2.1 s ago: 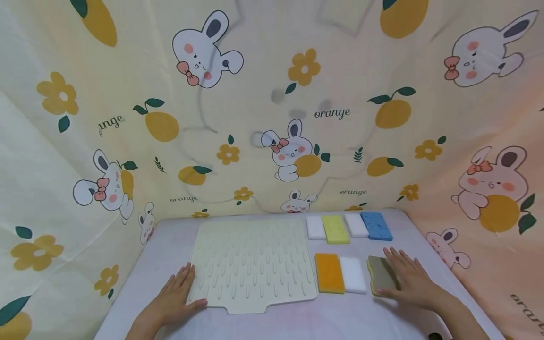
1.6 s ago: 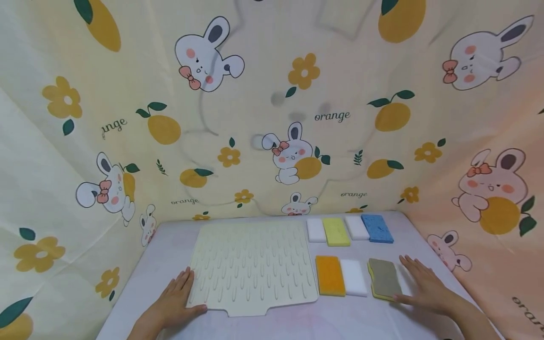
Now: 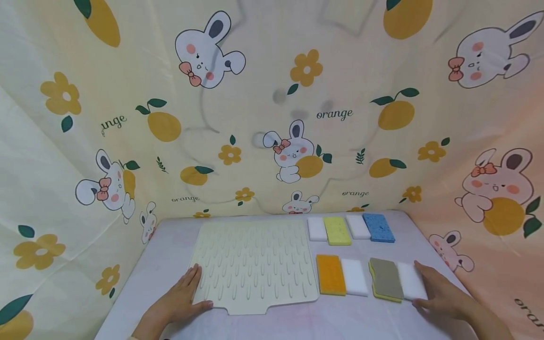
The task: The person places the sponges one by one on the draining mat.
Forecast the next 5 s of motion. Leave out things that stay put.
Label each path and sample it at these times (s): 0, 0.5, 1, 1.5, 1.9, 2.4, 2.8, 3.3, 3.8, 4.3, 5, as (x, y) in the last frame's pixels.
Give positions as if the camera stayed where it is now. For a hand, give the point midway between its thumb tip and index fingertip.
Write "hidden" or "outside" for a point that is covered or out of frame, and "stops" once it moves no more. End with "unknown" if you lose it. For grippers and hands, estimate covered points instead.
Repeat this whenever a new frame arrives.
white sponge: (412, 280) (414, 271) (408, 267) (374, 256) (350, 249) (316, 238) (292, 236) (273, 236) (258, 235) (247, 235) (234, 231)
right hand: (418, 282) (420, 273) (416, 268) (382, 259) (356, 251) (325, 240) (301, 238) (282, 237) (267, 236) (255, 235) (242, 231)

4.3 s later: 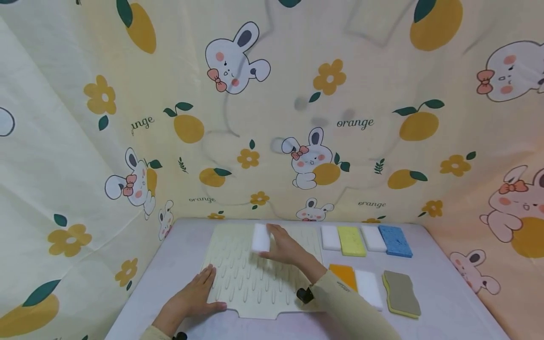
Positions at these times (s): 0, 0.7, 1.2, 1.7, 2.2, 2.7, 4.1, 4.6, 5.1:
white sponge: (261, 238) (249, 234) (243, 232) (240, 234) stops
right hand: (269, 239) (256, 235) (250, 232) (245, 237) (244, 236) (244, 234) (274, 236) (294, 242) (318, 250)

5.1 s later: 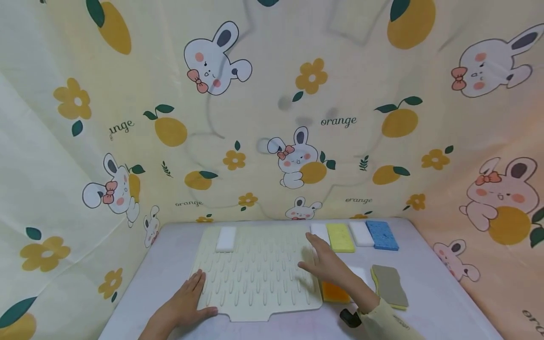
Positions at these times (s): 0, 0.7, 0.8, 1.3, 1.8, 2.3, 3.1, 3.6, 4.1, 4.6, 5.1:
gray and yellow scouring sponge: (389, 286) (389, 286) (389, 286) (389, 286) (389, 286) (389, 284) (392, 284) (389, 273) (371, 266) (355, 260) (333, 254)
right hand: (307, 248) (342, 258) (347, 259) (375, 269) (390, 275) (392, 280) (397, 283) (394, 271) (376, 266) (357, 260) (337, 253)

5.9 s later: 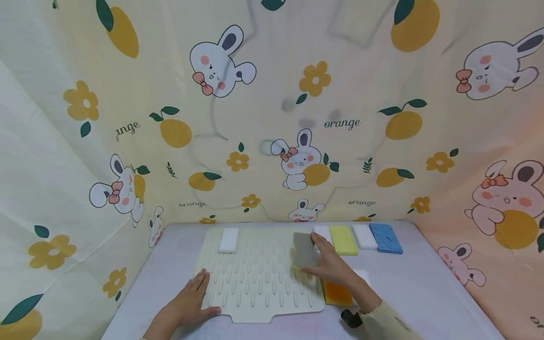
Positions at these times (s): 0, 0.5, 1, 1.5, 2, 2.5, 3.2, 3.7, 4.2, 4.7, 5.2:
gray and yellow scouring sponge: (304, 250) (290, 246) (278, 244) (268, 243) (259, 241) (254, 240) stops
right hand: (311, 250) (297, 246) (285, 243) (275, 242) (266, 239) (261, 236) (259, 235) (259, 235) (263, 236) (273, 236) (287, 235)

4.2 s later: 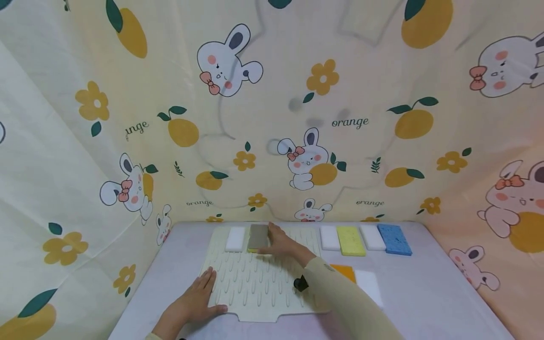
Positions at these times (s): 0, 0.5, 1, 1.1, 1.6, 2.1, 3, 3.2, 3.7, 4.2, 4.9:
right hand: (269, 235) (279, 236) (293, 235) (296, 235) (312, 234) (334, 235) (379, 242) (386, 243) (399, 242) stops

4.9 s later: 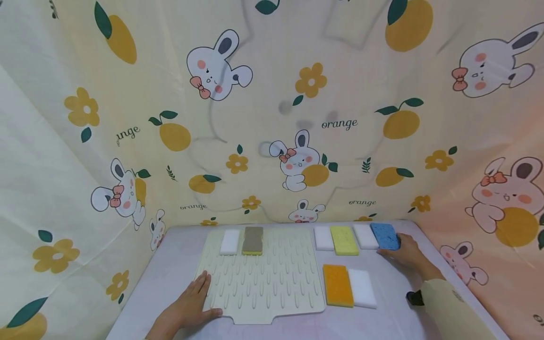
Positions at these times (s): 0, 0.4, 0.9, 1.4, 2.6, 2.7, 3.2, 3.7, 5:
blue sponge: (386, 236) (386, 236) (388, 235) (388, 234) (351, 230) (349, 230) (332, 230) (313, 233) (281, 236)
right hand: (394, 243) (395, 242) (397, 242) (397, 238) (360, 236) (357, 236) (341, 235) (322, 238) (289, 241)

